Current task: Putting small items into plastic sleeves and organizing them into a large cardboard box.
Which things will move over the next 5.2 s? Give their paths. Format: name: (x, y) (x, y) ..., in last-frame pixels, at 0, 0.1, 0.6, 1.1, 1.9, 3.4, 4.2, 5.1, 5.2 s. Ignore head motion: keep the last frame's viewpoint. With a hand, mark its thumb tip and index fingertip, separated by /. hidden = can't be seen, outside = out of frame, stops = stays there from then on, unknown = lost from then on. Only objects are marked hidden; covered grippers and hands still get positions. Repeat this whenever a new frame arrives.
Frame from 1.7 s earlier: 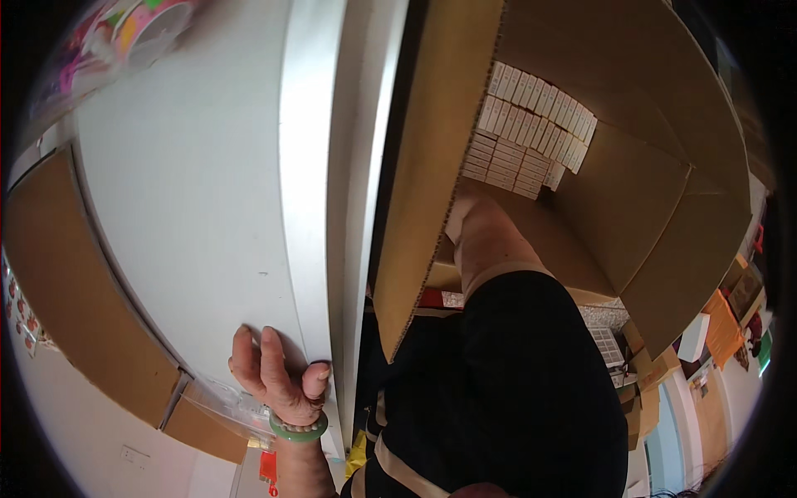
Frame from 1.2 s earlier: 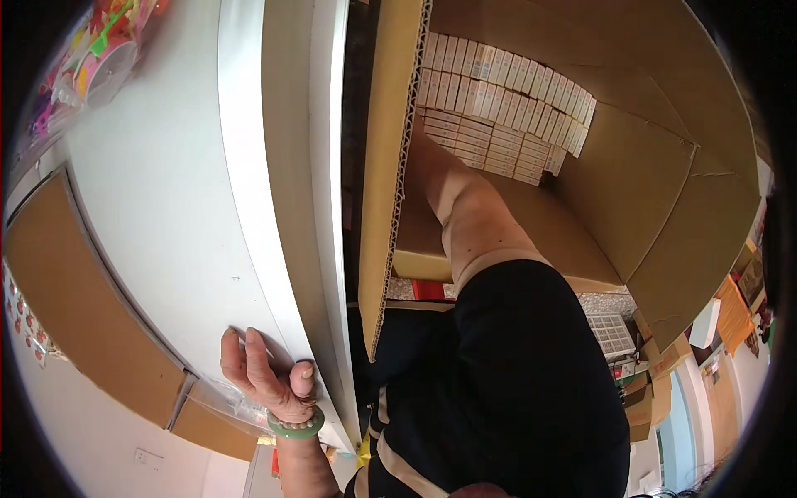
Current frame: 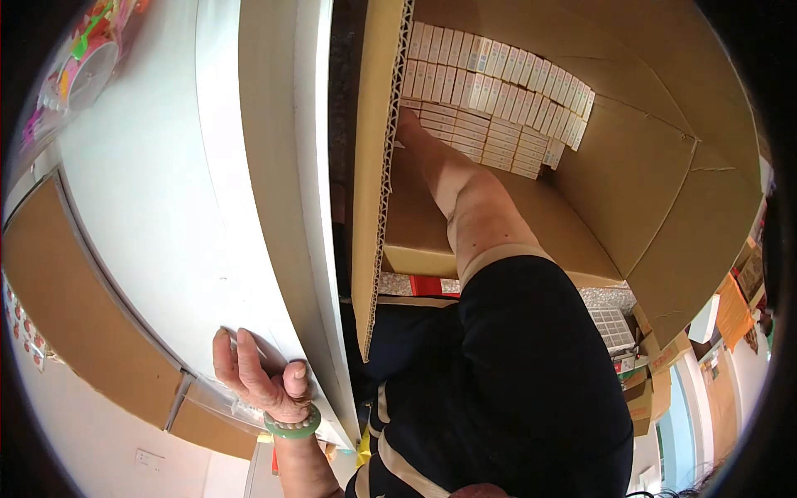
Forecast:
small orange cartoon box: hidden hidden hidden hidden hidden (397, 129) (603, 124) (338, 411) (338, 411)
left hand: (299, 367)/(240, 328) (303, 363)/(242, 321) (301, 365)/(242, 326) (300, 365)/(240, 328) (302, 358)/(241, 320) (302, 339)/(240, 308) (288, 314)/(247, 296) (311, 431)/(281, 409) (310, 428)/(285, 410)
right hand: (384, 116)/(387, 115) (394, 113)/(398, 112) (386, 117)/(393, 118) (386, 125)/(392, 127) (394, 118)/(402, 127) (403, 145)/(411, 139) (628, 141)/(612, 115) (348, 412)/(327, 394) (345, 413)/(326, 395)

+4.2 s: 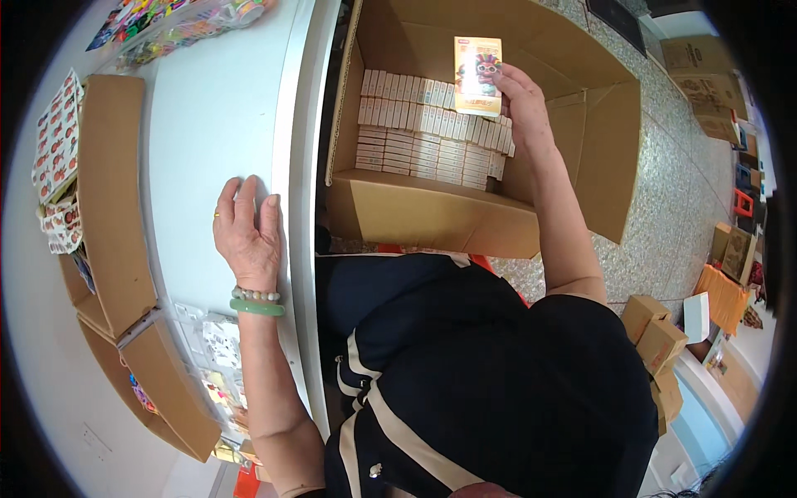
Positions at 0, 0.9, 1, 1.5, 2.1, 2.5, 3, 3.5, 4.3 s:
small orange cartoon box: (477, 76) (299, 323) (299, 325) (292, 342) (251, 375) (270, 403) (292, 399) (272, 416) (242, 402)
left hand: (273, 200)/(249, 177) (267, 340)/(243, 319) (267, 342)/(246, 324) (256, 356)/(246, 336) (245, 390)/(272, 368) (261, 424)/(255, 395) (284, 412)/(275, 395) (270, 422)/(260, 409) (246, 411)/(235, 396)
right hand: (493, 77)/(483, 71) (308, 316)/(290, 304) (305, 319)/(289, 306) (293, 326)/(281, 321) (264, 375)/(235, 372) (284, 406)/(268, 388) (284, 382)/(269, 373) (100, 292)/(96, 284) (121, 238)/(120, 230)

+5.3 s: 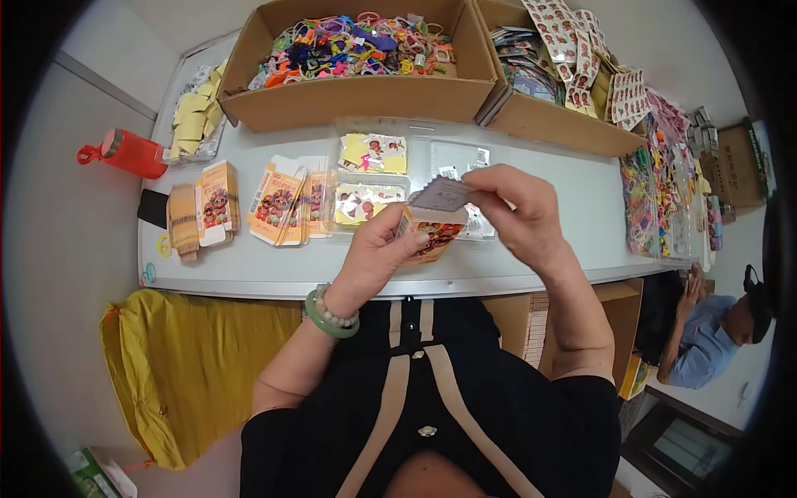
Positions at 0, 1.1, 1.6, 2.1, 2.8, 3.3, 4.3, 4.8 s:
small orange cartoon box: (432, 235) (433, 275) (435, 271) (427, 268) (419, 270) (383, 273) (380, 265) (357, 203)
small clear plastic sachet: hidden hidden (445, 202) (458, 199) (423, 257) hidden hidden hidden
small cartoon sticker: hidden hidden hidden hidden hidden (373, 211) (370, 248) hidden
left hand: (425, 235)/(430, 214) (421, 286)/(433, 262) (421, 284)/(432, 258) (418, 276)/(429, 253) (409, 279)/(420, 260) (372, 288)/(381, 262) (376, 269)/(385, 250) (350, 227)/(351, 197)
right hand: (479, 197)/(473, 185) (469, 213)/(466, 209) (458, 210)/(457, 205) (468, 205)/(466, 197) (431, 244)/(430, 234) (386, 212)/(384, 210) (387, 241)/(391, 231) (437, 78)/(439, 74)

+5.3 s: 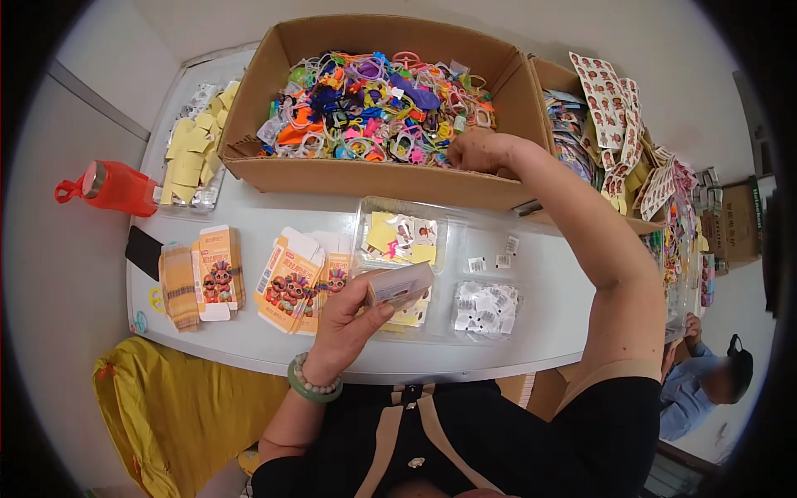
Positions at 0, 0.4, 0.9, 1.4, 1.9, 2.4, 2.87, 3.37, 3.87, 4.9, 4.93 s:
small orange cartoon box: (400, 289) (400, 287) (402, 297) (412, 302) (415, 350) (423, 364) (427, 369) (420, 394) (431, 391) (435, 398) (434, 397)
white and blue plastic ring toy: hidden (471, 133) (486, 116) (459, 275) (412, 344) (417, 356) (425, 365) hidden hidden hidden hidden
left hand: (390, 309)/(395, 276) (393, 307)/(398, 275) (395, 319)/(402, 284) (403, 317)/(411, 289) (409, 352)/(419, 327) (421, 367)/(432, 343) (423, 373)/(435, 352) (425, 385)/(439, 366) (426, 391)/(437, 366) (413, 389)/(417, 356) (413, 388)/(416, 354)
right hand: (459, 174)/(462, 167) (475, 127)/(475, 124) (489, 109)/(489, 110) (469, 262)/(456, 256) (445, 339)/(432, 337) (451, 356)/(435, 349) (445, 366)/(438, 359) (439, 388)/(425, 379) (444, 401)/(443, 390) (469, 393)/(446, 391) (467, 393)/(445, 390)

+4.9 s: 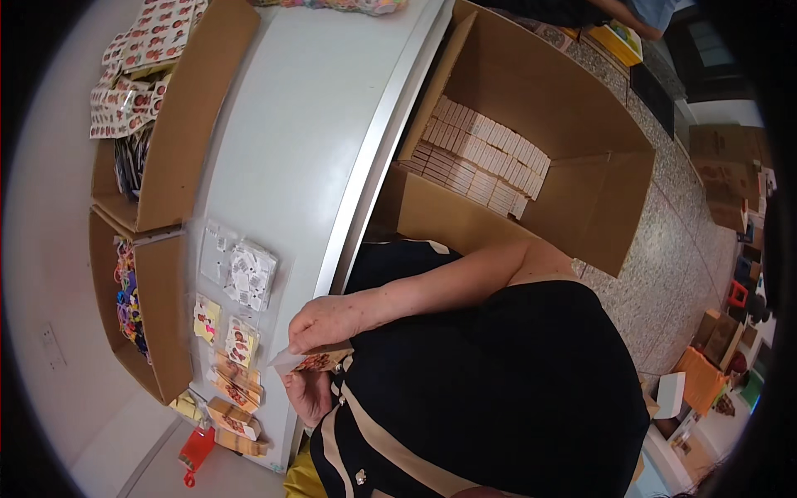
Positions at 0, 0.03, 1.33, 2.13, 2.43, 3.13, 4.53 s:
small orange cartoon box: (316, 360) (316, 359) (320, 349) (335, 344) (332, 345) (334, 349) (296, 110)
left hand: (291, 377)/(283, 349) (291, 377)/(283, 348) (282, 345)/(283, 328) (311, 342)/(314, 329) (308, 344)/(311, 331) (319, 354)/(312, 338) (295, 338)/(297, 328)
right hand: (293, 353)/(305, 353) (293, 354)/(306, 353) (292, 346)/(290, 345) (313, 331)/(317, 330) (311, 329)/(314, 328) (326, 334)/(312, 333) (299, 104)/(286, 79)

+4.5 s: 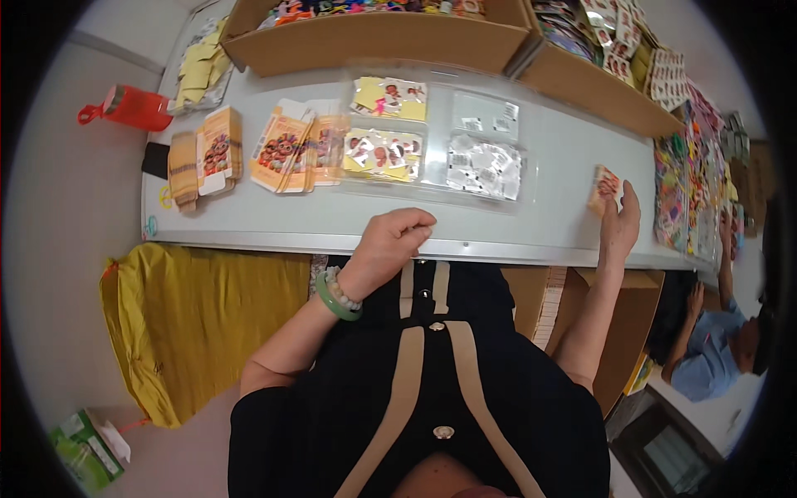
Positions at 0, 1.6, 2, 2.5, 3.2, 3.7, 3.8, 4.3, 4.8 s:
small orange cartoon box: (279, 149) (389, 223) (399, 233) (387, 254) (351, 225) (344, 185) (349, 179) (375, 198) (439, 252)
left hand: (429, 231)/(433, 226) (339, 209)/(416, 199) (378, 223)/(422, 210) (381, 245)/(409, 230) (390, 203)/(394, 188) (392, 172)/(394, 153) (391, 174)/(394, 156) (396, 187)/(395, 183) (431, 242)/(428, 210)
right hand: (611, 194)/(624, 182) (410, 210)/(409, 176) (418, 237)/(419, 209) (418, 237)/(404, 210) (430, 231)/(413, 211) (436, 255)/(416, 219) (441, 251)/(422, 217) (442, 217)/(433, 204) (465, 250)/(469, 215)

